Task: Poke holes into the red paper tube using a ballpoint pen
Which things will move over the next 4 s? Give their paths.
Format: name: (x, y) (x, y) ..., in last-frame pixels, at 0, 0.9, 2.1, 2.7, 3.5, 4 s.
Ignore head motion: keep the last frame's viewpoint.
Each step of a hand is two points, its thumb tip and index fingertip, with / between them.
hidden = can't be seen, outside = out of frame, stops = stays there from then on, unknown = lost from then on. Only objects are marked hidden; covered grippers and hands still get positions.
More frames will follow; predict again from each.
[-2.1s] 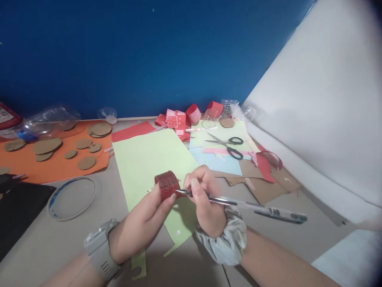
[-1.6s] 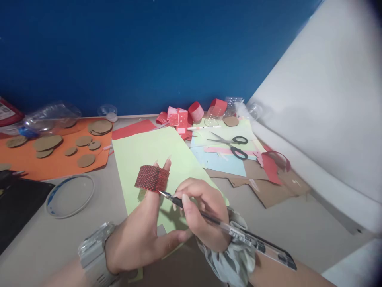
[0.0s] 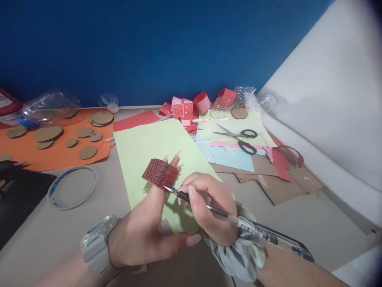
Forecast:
black and clear ballpoint pen: (236, 220) (236, 218) (241, 209) (241, 221) (239, 216) (244, 216)
left hand: (193, 234)/(175, 154) (194, 236)/(174, 155) (171, 180)/(184, 177) (170, 184)/(176, 187) (169, 182)/(168, 192) (169, 183)/(167, 195)
right hand: (184, 190)/(185, 204) (189, 185)/(187, 199) (199, 175)/(193, 185) (187, 187)/(193, 198) (188, 184)/(191, 195) (193, 181)/(195, 193)

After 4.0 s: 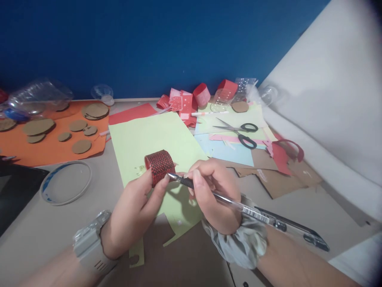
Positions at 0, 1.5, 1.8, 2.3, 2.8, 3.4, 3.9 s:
black and clear ballpoint pen: (245, 210) (246, 202) (247, 199) (247, 198) (248, 197) stops
left hand: (166, 177)/(165, 189) (167, 174)/(171, 178) (166, 174)/(172, 176) (165, 174)/(172, 175) (166, 174)/(173, 174) stops
right hand: (192, 174)/(194, 187) (194, 168)/(199, 183) (196, 166)/(200, 180) (195, 165)/(200, 180) (196, 164)/(201, 179) stops

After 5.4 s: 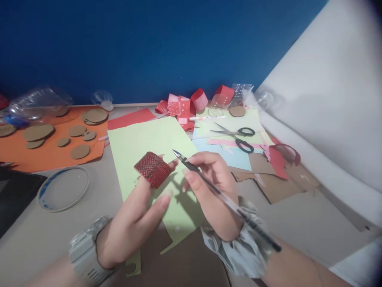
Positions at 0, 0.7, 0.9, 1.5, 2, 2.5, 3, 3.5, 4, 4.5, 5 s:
black and clear ballpoint pen: (224, 198) (232, 204) (233, 203) (234, 212) (238, 205) (235, 214) (236, 212) (235, 214) (235, 216) (233, 218) (229, 223)
left hand: (172, 190)/(174, 158) (181, 225)/(172, 157) (182, 225)/(175, 160) (184, 226)/(172, 156) stops
right hand: (186, 168)/(189, 164) (184, 178)/(180, 177) (182, 179)/(179, 178) (183, 183)/(178, 180) (187, 178)/(181, 178) (184, 186)/(177, 183) (183, 186)/(177, 183) (183, 190)/(176, 186) (179, 195)/(174, 189) (180, 195)/(174, 188) (177, 201)/(171, 193)

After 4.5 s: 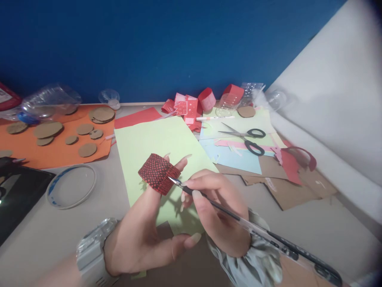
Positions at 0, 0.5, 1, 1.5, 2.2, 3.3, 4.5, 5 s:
black and clear ballpoint pen: (251, 226) (247, 232) (251, 232) (249, 232) (250, 230) (244, 237) (250, 228) (251, 224)
left hand: (190, 233)/(182, 159) (191, 232)/(182, 159) (191, 234)/(184, 159) (178, 219)/(184, 159) stops
right hand: (190, 198)/(185, 191) (186, 205)/(182, 196) (186, 206)/(181, 198) (187, 205)/(181, 198) (186, 205)/(181, 197) (187, 205)/(180, 202) (191, 197)/(185, 192) (194, 187)/(188, 187)

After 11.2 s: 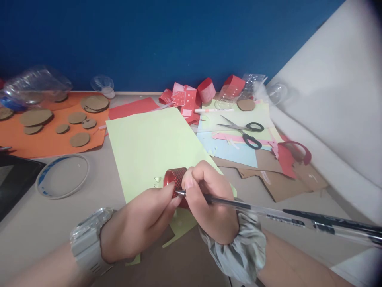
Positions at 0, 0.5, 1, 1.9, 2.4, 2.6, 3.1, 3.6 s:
red paper tube with black pattern: hidden (176, 183) (176, 181) (175, 181) (176, 180) (176, 181) (176, 181) (180, 191)
black and clear ballpoint pen: (272, 212) (270, 212) (269, 210) (267, 203) (271, 206) (271, 203) (270, 201) (275, 194)
right hand: (184, 180)/(194, 194) (183, 182)/(195, 194) (183, 179)/(196, 193) (184, 175)/(195, 191) (183, 177)/(194, 191) (183, 177)/(195, 191) (182, 175)/(195, 192) (197, 163)/(207, 184)

